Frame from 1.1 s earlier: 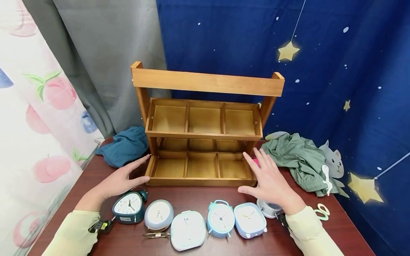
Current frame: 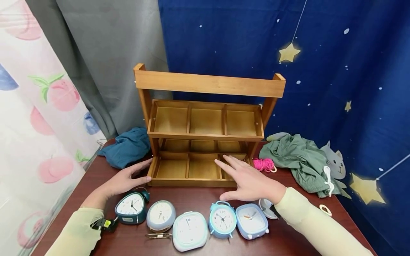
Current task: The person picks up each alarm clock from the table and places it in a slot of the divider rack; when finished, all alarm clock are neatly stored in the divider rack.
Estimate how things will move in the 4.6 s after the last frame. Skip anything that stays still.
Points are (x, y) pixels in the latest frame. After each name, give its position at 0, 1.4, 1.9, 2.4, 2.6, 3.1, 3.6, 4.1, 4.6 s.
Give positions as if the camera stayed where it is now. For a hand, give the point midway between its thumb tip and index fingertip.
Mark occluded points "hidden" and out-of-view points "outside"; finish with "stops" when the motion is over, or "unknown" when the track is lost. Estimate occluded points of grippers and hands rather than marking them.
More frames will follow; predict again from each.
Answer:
round lavender alarm clock with metal stand: (161, 217) (161, 217) (161, 217) (161, 217) (160, 216) (160, 216) (160, 216) (162, 209) (169, 185)
right hand: (214, 179) (167, 200) (156, 206) (153, 210) (153, 212) (153, 215) (153, 216) (155, 207) (162, 184)

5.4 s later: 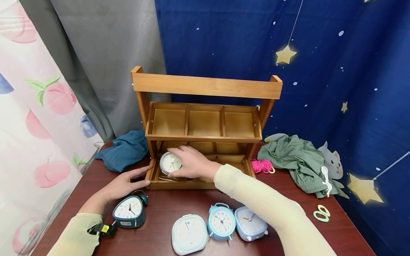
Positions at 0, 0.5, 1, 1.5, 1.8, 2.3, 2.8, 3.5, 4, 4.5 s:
right hand: (164, 163) (164, 164) (164, 164) (164, 164) (164, 164) (165, 164) (172, 168) (180, 199) (182, 224) (183, 233)

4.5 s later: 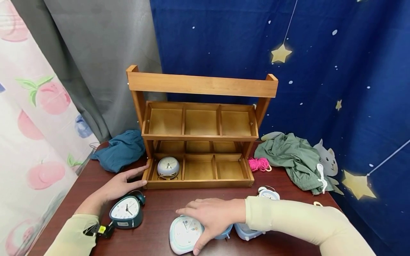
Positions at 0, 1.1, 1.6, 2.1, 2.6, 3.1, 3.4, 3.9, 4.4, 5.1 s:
pale mint rounded-square alarm clock: (186, 234) (186, 234) (185, 227) (191, 195) (199, 167) (200, 162) (199, 165) (199, 168) stops
right hand: (181, 232) (182, 235) (181, 227) (187, 195) (195, 168) (196, 163) (196, 165) (195, 169) (195, 171) (197, 172)

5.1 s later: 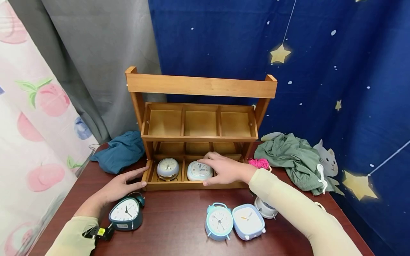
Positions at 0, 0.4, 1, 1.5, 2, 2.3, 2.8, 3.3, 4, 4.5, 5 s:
light blue twin-bell alarm clock: (219, 223) (219, 223) (219, 223) (220, 223) (219, 215) (224, 192) (232, 168) stops
right hand: (196, 173) (202, 183) (212, 217) (212, 224) (212, 215) (217, 192) (226, 168) (226, 165) (226, 167) (224, 166) (221, 172)

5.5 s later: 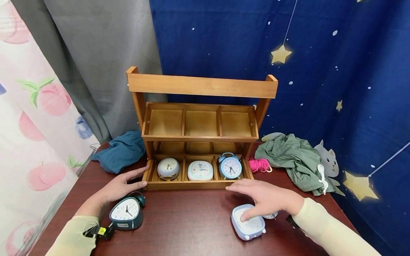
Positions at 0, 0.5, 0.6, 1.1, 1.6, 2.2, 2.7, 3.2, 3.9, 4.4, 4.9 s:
periwinkle square alarm clock: (248, 222) (248, 222) (247, 223) (245, 222) (234, 201) (212, 162) (193, 138) (177, 121) (164, 119) stops
right hand: (230, 204) (238, 225) (239, 227) (237, 225) (226, 202) (203, 164) (184, 140) (167, 123) (154, 120) (154, 120) (156, 123)

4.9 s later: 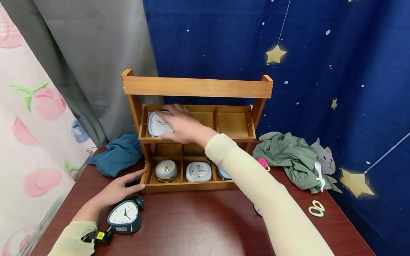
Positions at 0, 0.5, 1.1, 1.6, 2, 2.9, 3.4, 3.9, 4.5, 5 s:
white twin-bell alarm clock: (258, 210) (258, 210) (258, 210) (267, 203) (267, 202) (255, 193) (232, 160) (210, 131) (202, 120) (199, 121)
right hand: (152, 125) (184, 145) (233, 182) (258, 198) (259, 201) (248, 195) (227, 162) (206, 133) (196, 121) (194, 122)

